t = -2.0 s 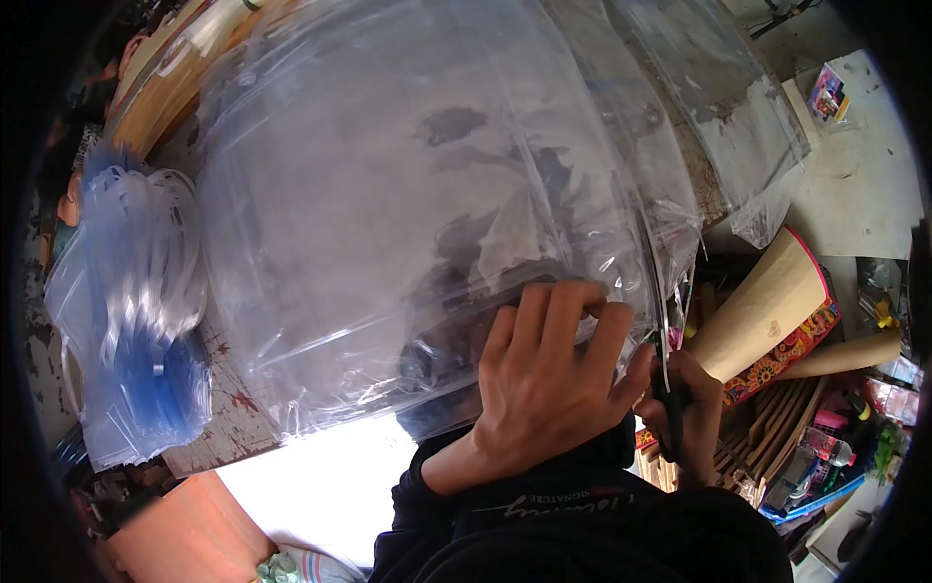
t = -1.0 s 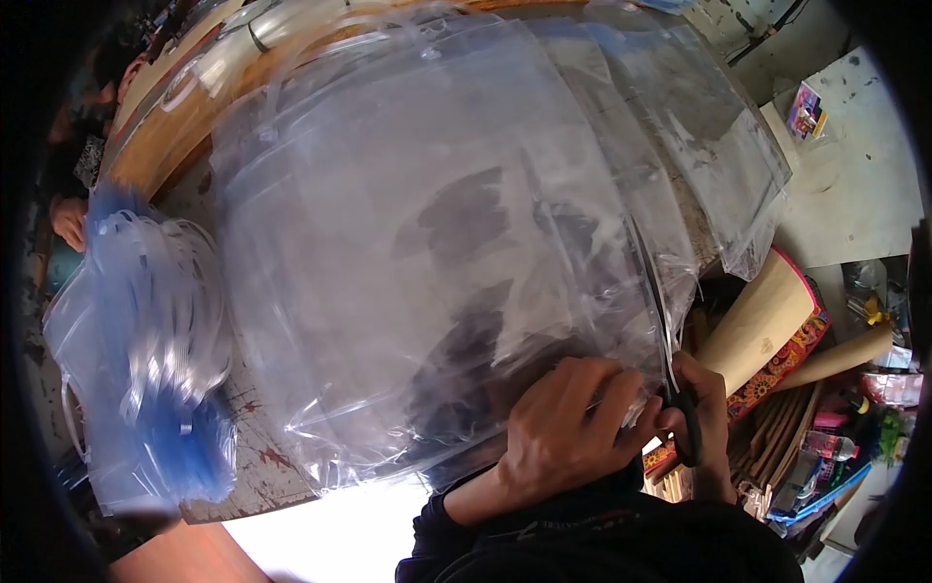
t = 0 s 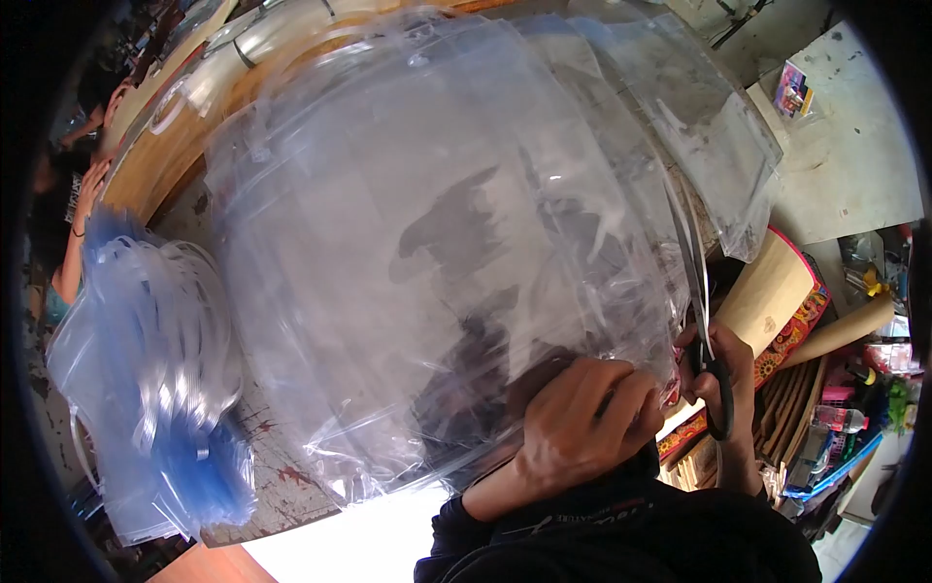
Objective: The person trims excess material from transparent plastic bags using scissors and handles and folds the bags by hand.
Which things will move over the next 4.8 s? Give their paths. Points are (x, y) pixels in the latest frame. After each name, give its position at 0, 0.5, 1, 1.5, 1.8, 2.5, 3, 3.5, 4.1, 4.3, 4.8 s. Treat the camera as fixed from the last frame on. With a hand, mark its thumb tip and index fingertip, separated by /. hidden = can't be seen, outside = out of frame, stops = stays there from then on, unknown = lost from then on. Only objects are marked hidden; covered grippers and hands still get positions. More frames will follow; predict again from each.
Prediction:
large black-handled scissors: (703, 324) (725, 290) (734, 265) (729, 262) (745, 264) (715, 263) (706, 265) (730, 256) (723, 242) (717, 242) (710, 245)
clear plastic bag with handles: (437, 255) (452, 233) (484, 228) (472, 233) (476, 242) (489, 266) (474, 248) (470, 228) (489, 262) (486, 242) (472, 246)
left hand: (647, 390)/(638, 382) (622, 418)/(617, 413) (630, 425)/(614, 419) (638, 422)/(623, 419) (645, 436)/(635, 404) (485, 482)/(463, 457) (491, 444)/(491, 428) (489, 437)/(483, 414) (442, 521)/(380, 457) (555, 479)/(518, 440) (552, 437)/(548, 409)
right hand: (696, 385)/(680, 342) (691, 340)/(693, 294) (676, 323)/(695, 264) (676, 317)/(692, 265) (691, 310)/(712, 265) (688, 306)/(708, 266) (686, 298)/(694, 260) (701, 277)/(707, 243) (690, 281)/(705, 247) (693, 280)/(700, 249) (679, 291)/(694, 253)

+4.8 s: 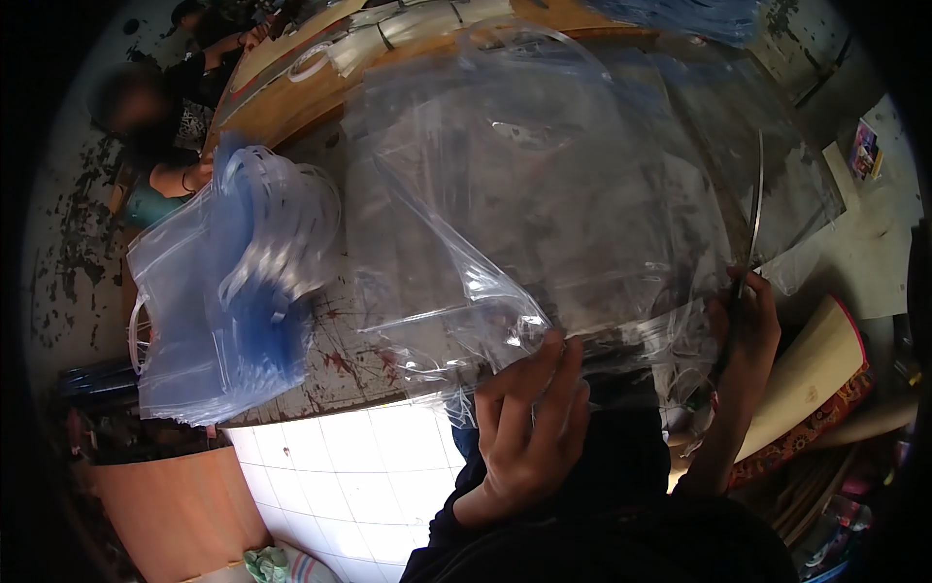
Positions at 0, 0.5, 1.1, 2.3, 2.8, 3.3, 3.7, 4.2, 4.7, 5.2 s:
large black-handled scissors: (747, 267) (746, 267) (712, 303) (701, 369) (698, 352) (702, 350) (699, 354) (726, 349) (713, 361) (708, 356)
clear plastic bag with handles: (546, 219) (544, 211) (80, 259) hidden hidden hidden hidden hidden hidden hidden
clear plastic bag with handles: hidden hidden (579, 187) (553, 209) (539, 207) (538, 211) (542, 208) (540, 204) (520, 209) (502, 207)
left hand: (572, 388)/(573, 349) (571, 384)/(548, 340) unknown
right hand: (715, 304)/(733, 272) (715, 304)/(733, 271) (687, 342)/(714, 303) (673, 426)/(691, 383) (681, 395)/(712, 362) (690, 389)/(716, 360) (685, 387)/(711, 359) (719, 401)/(706, 374) (695, 424)/(698, 393) (677, 424)/(700, 387)

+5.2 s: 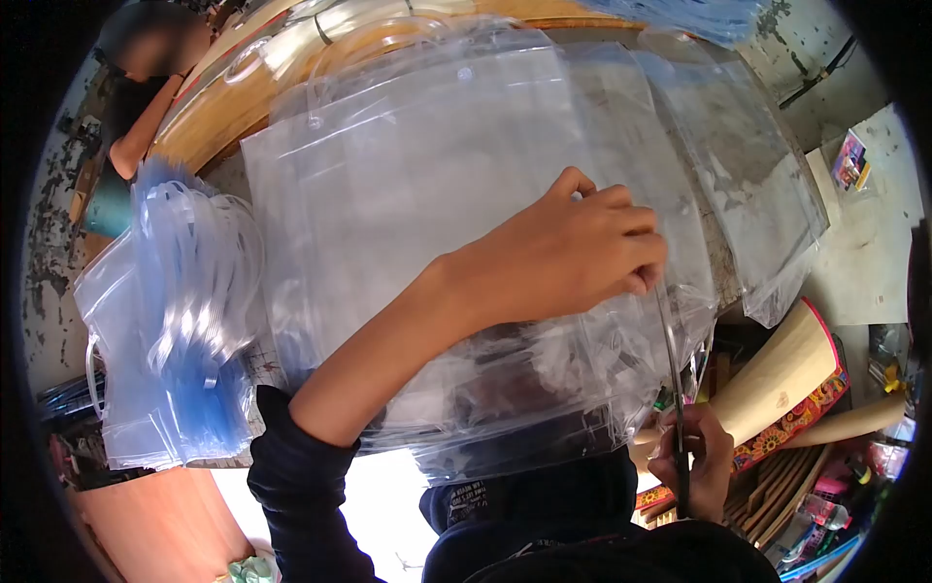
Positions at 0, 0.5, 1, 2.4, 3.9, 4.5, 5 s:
large black-handled scissors: (677, 394) (667, 392) (664, 393) (676, 394) (678, 390) (706, 362) (672, 244)
left hand: (636, 294)/(634, 278) (645, 279)/(653, 249) (646, 277)/(648, 257) (645, 253)/(645, 252) (629, 243)/(625, 231) (622, 246)/(628, 241) (623, 277)/(627, 267)
right hand: (640, 467)/(667, 424) (637, 447)/(677, 417) (633, 457)/(655, 426) (650, 456)/(666, 419) (639, 444)/(667, 401) (675, 406)/(693, 372) (688, 292)/(708, 270)

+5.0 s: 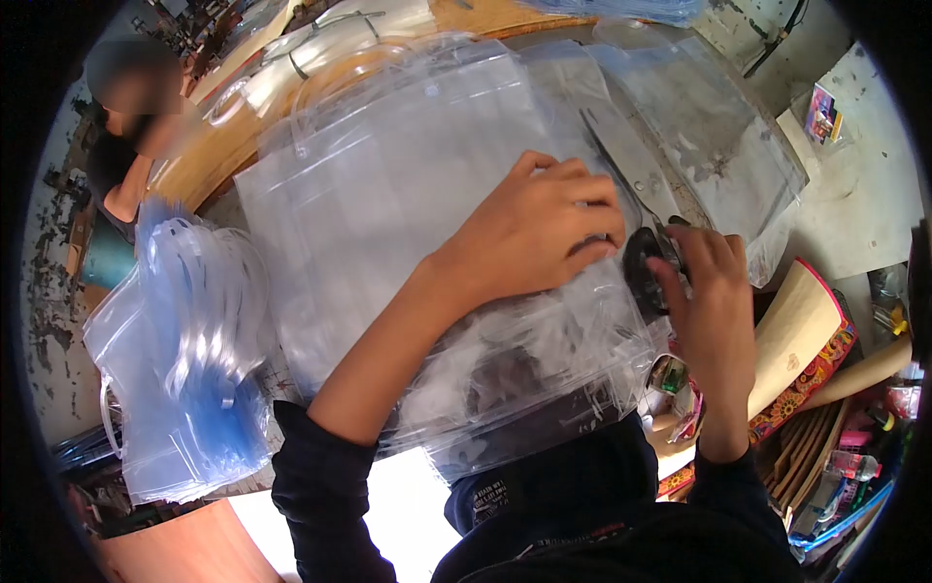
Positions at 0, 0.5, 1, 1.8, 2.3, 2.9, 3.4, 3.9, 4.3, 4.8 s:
clear plastic bag with handles: (434, 240) (430, 242) (460, 227) (701, 147) (708, 152) stops
clear plastic bag with handles: hidden hidden hidden (445, 233) (451, 225) (452, 225) (437, 212) (434, 214) (438, 207) (432, 232)
left hand: (602, 254)/(605, 244) (576, 193)/(578, 181) outside/(309, 8) (613, 364)/(588, 313) (582, 396)/(566, 381) (617, 380)/(599, 357) (606, 366)/(615, 314) (612, 364)/(604, 318) (578, 359)/(553, 344) (578, 404)/(514, 335)
right hand: (667, 260)/(684, 236) (619, 334)/(639, 325) (627, 345)/(636, 325) (817, 173)/(818, 169) (626, 357)/(622, 327) (626, 343)/(618, 332) (620, 352)/(615, 337) (617, 338)/(618, 334) (617, 329)/(616, 333) (619, 334)/(624, 312)

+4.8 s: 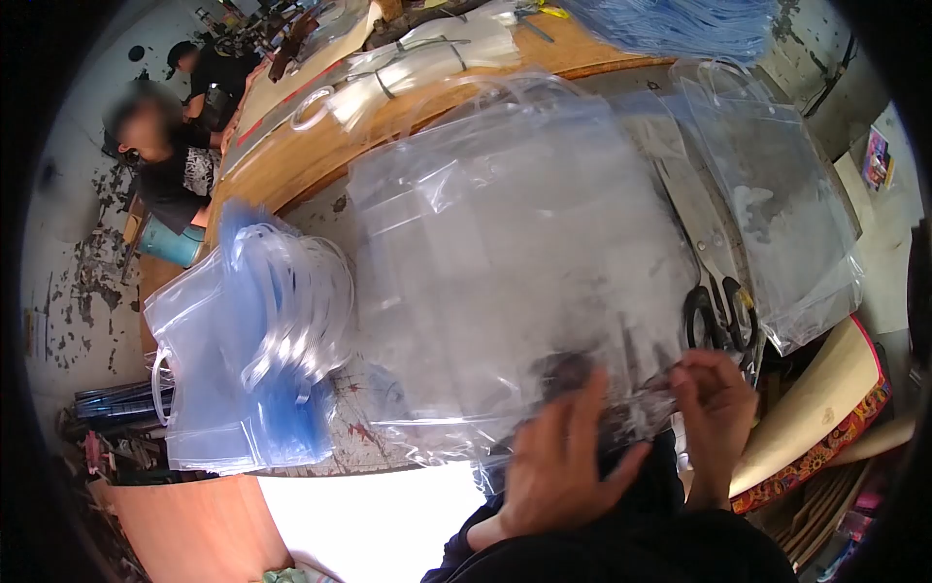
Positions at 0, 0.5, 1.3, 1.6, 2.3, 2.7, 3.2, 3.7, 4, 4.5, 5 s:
clear plastic bag with handles: (517, 270) (527, 299) (508, 275) (506, 267) (527, 309) (521, 294) (518, 282) (405, 339) (419, 349) (429, 352) hidden
left hand: (624, 438)/(581, 373) (457, 428)/(401, 417) (587, 434)/(599, 412) (596, 442)/(592, 417) (530, 465)/(509, 428) (517, 419)/(489, 367) (495, 410)/(480, 366) (444, 487)/(391, 449) (469, 523)/(406, 474) (468, 528)/(399, 488) outside
right hand: (669, 380)/(676, 360) (676, 370)/(734, 315) (601, 371)/(605, 348) (606, 359)/(601, 344) (615, 345)/(606, 335) (614, 347)/(607, 337) (615, 350)/(606, 342) (577, 491)/(587, 450) (611, 479)/(603, 463) (613, 465)/(596, 468) outside

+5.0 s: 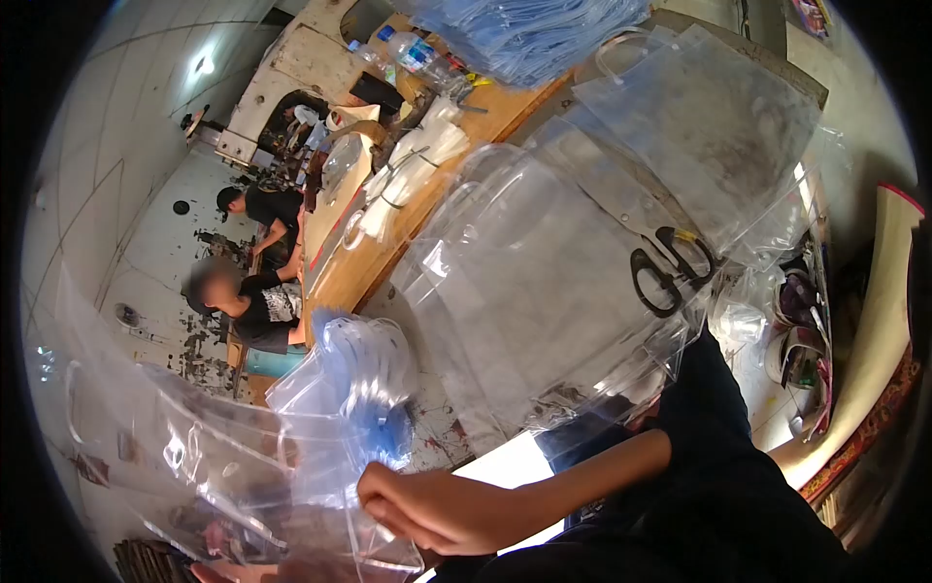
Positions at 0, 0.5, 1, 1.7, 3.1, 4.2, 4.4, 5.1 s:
large black-handled scissors: (641, 233) (641, 233) (641, 233) (641, 233) (715, 321) (680, 363) (680, 352) (688, 352)
left hand: (304, 540)/(264, 510) (531, 331)/(550, 282) (629, 376)/(626, 317) (625, 377)/(624, 323) (627, 371)/(634, 328) (622, 372)/(633, 330) (630, 364)/(636, 324) (634, 355)/(638, 326)
right hand: (384, 521)/(382, 497) (633, 327)/(640, 321) (664, 314)/(653, 271) (737, 368)/(728, 356) (696, 404)/(714, 347) (655, 422)/(687, 379) (657, 416)/(684, 382) (662, 422)/(695, 378)

